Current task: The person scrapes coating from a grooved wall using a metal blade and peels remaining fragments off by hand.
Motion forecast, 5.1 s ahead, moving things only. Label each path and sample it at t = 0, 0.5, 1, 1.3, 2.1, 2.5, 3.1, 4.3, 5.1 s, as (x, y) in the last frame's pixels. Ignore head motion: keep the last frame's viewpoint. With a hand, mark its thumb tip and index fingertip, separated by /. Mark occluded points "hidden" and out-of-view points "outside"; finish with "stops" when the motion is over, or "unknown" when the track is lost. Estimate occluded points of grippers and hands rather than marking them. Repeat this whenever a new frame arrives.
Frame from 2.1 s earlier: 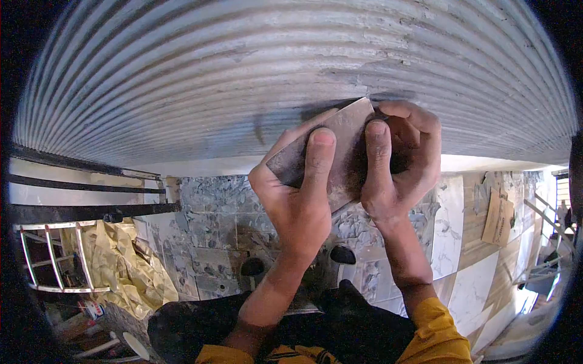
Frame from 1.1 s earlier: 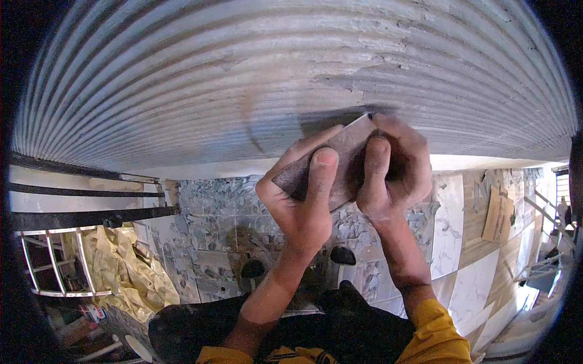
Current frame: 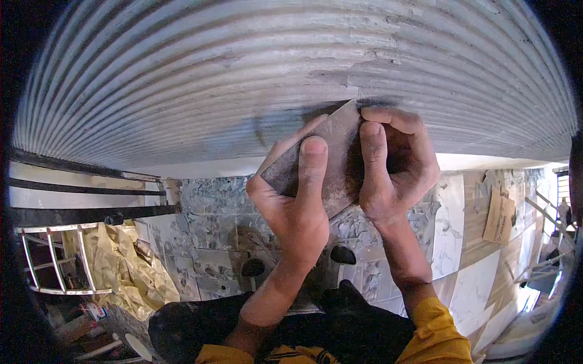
rectangular metal scraper blade: (324, 162) (326, 156) (322, 153) (325, 152) (318, 174) (324, 167) (317, 166) (318, 177) (349, 155)
left hand: (311, 141)/(316, 127) (314, 129)/(319, 118) (317, 129)/(319, 113) (322, 132)/(323, 113) (313, 154)/(315, 139) (322, 145)/(322, 129) (329, 138)/(329, 125) (321, 152)/(323, 138) (337, 139)/(344, 130)
right hand: (371, 123)/(371, 114) (372, 118)/(372, 111) (373, 120)/(369, 104) (380, 121)/(376, 104) (359, 137)/(372, 128) (362, 133)/(368, 126) (361, 136)/(368, 124) (430, 148)/(435, 160) (381, 131)/(389, 127)

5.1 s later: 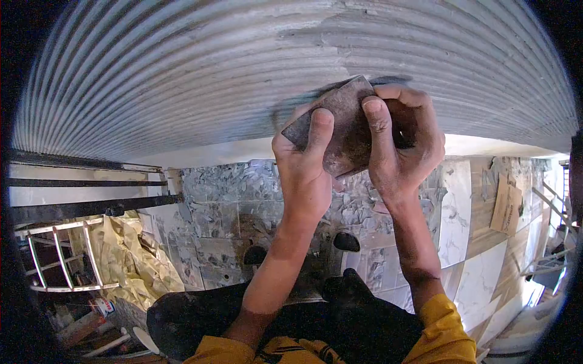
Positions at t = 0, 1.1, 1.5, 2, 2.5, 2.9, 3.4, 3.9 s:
rectangular metal scraper blade: (339, 127) (333, 127) (340, 130) (338, 130) (341, 134) (341, 125) (338, 126) (335, 139)
left hand: (324, 109)/(334, 102) (319, 110)/(329, 102) (329, 112)/(329, 102) (330, 111)/(336, 100) (329, 121)/(333, 108) (323, 111)/(330, 96) (325, 112)/(331, 96) (316, 136)/(327, 112)
right hand: (372, 99)/(381, 95) (371, 98)/(378, 95) (380, 94)/(387, 93) (385, 98)/(379, 84) (377, 106)/(390, 95) (378, 96)/(381, 83) (371, 106)/(363, 77) (374, 120)/(371, 105)

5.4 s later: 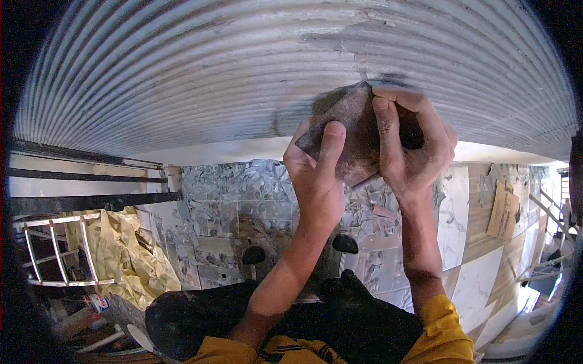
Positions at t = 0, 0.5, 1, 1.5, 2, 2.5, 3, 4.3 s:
rectangular metal scraper blade: (351, 135) (346, 140) (341, 146) (333, 126) (334, 128) (338, 141) (330, 124) (352, 136)
left hand: (336, 123)/(334, 109) (331, 124)/(336, 121) (327, 123)/(328, 129) (326, 108)/(325, 108) (326, 114)/(322, 111) (327, 129)/(321, 126) (322, 113)/(311, 104) (322, 120)/(303, 103)
right hand: (384, 101)/(384, 94) (380, 100)/(379, 94) (378, 102)/(377, 95) (377, 98)/(377, 96) (377, 103)/(371, 86) (384, 118)/(385, 106) (374, 92)/(375, 74) (393, 107)/(398, 98)

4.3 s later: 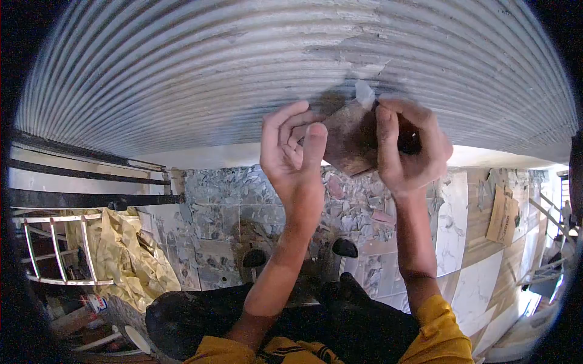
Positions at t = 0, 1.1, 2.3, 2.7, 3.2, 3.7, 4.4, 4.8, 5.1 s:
rectangular metal scraper blade: (351, 137) (353, 131) (348, 123) (356, 127) (359, 127) (363, 125) (373, 122) (373, 124) (350, 137)
left hand: (323, 123)/(306, 107) (340, 115)/(330, 88) (338, 99)/(337, 71) (342, 103)/(365, 72) (345, 109)/(340, 82) (355, 105)/(350, 84) (367, 109)/(354, 85) (364, 104)/(359, 81) (340, 115)/(327, 91)
right hand: (387, 111)/(392, 103) (382, 86)/(382, 81) (382, 82)/(383, 81) (384, 87)/(386, 86) (391, 90)/(394, 88) (398, 83)/(399, 80) (400, 104)/(403, 96) (407, 96)/(405, 96) (389, 115)/(386, 111)

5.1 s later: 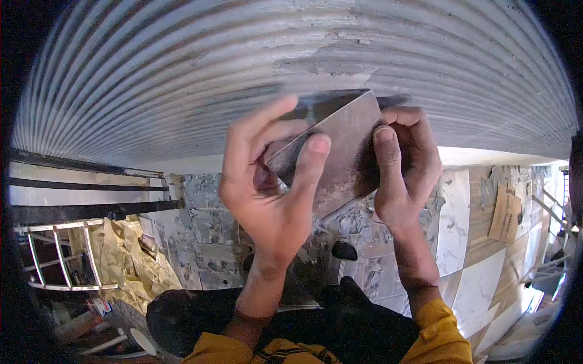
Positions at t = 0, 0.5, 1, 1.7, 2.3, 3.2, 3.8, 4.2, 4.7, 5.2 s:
rectangular metal scraper blade: (333, 155) (322, 151) (328, 153) (330, 145) (325, 138) (322, 144) (335, 142) (326, 147) (349, 152) (344, 153)
left hand: (320, 134)/(304, 107) (311, 142)/(299, 124) unknown
right hand: (379, 127)/(375, 122) (367, 125)/(371, 104) (376, 125)/(376, 104) (374, 117)/(375, 105) (374, 118)/(371, 91) (369, 125)/(391, 102) (391, 122)/(399, 95) (378, 124)/(379, 101) (401, 120)/(395, 100) (392, 124)/(386, 105)

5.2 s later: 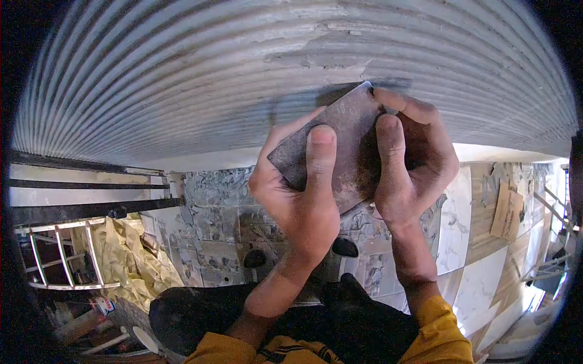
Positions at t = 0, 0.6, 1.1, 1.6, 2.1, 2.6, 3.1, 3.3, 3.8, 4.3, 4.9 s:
rectangular metal scraper blade: (339, 147) (339, 145) (336, 135) (338, 131) (329, 133) (328, 133) (329, 134) (336, 141) (316, 160) (322, 144) (351, 126)
left hand: (321, 128)/(319, 114) (320, 125)/(318, 114) (322, 110)/(317, 102) (324, 124)/(318, 110) (312, 119)/(309, 109) (312, 108)/(311, 102) (318, 113)/(314, 102) (324, 129)/(318, 110) (296, 150)/(292, 134) (308, 117)/(302, 106) (333, 113)/(321, 91)
right hand: (389, 117)/(382, 98) (391, 113)/(385, 92) (383, 104)/(381, 86) (385, 118)/(380, 82) (377, 110)/(388, 95) (383, 106)/(386, 84) (383, 113)/(374, 81) (395, 119)/(390, 84) (408, 133)/(414, 122) (365, 120)/(378, 90) (389, 94)/(392, 81)

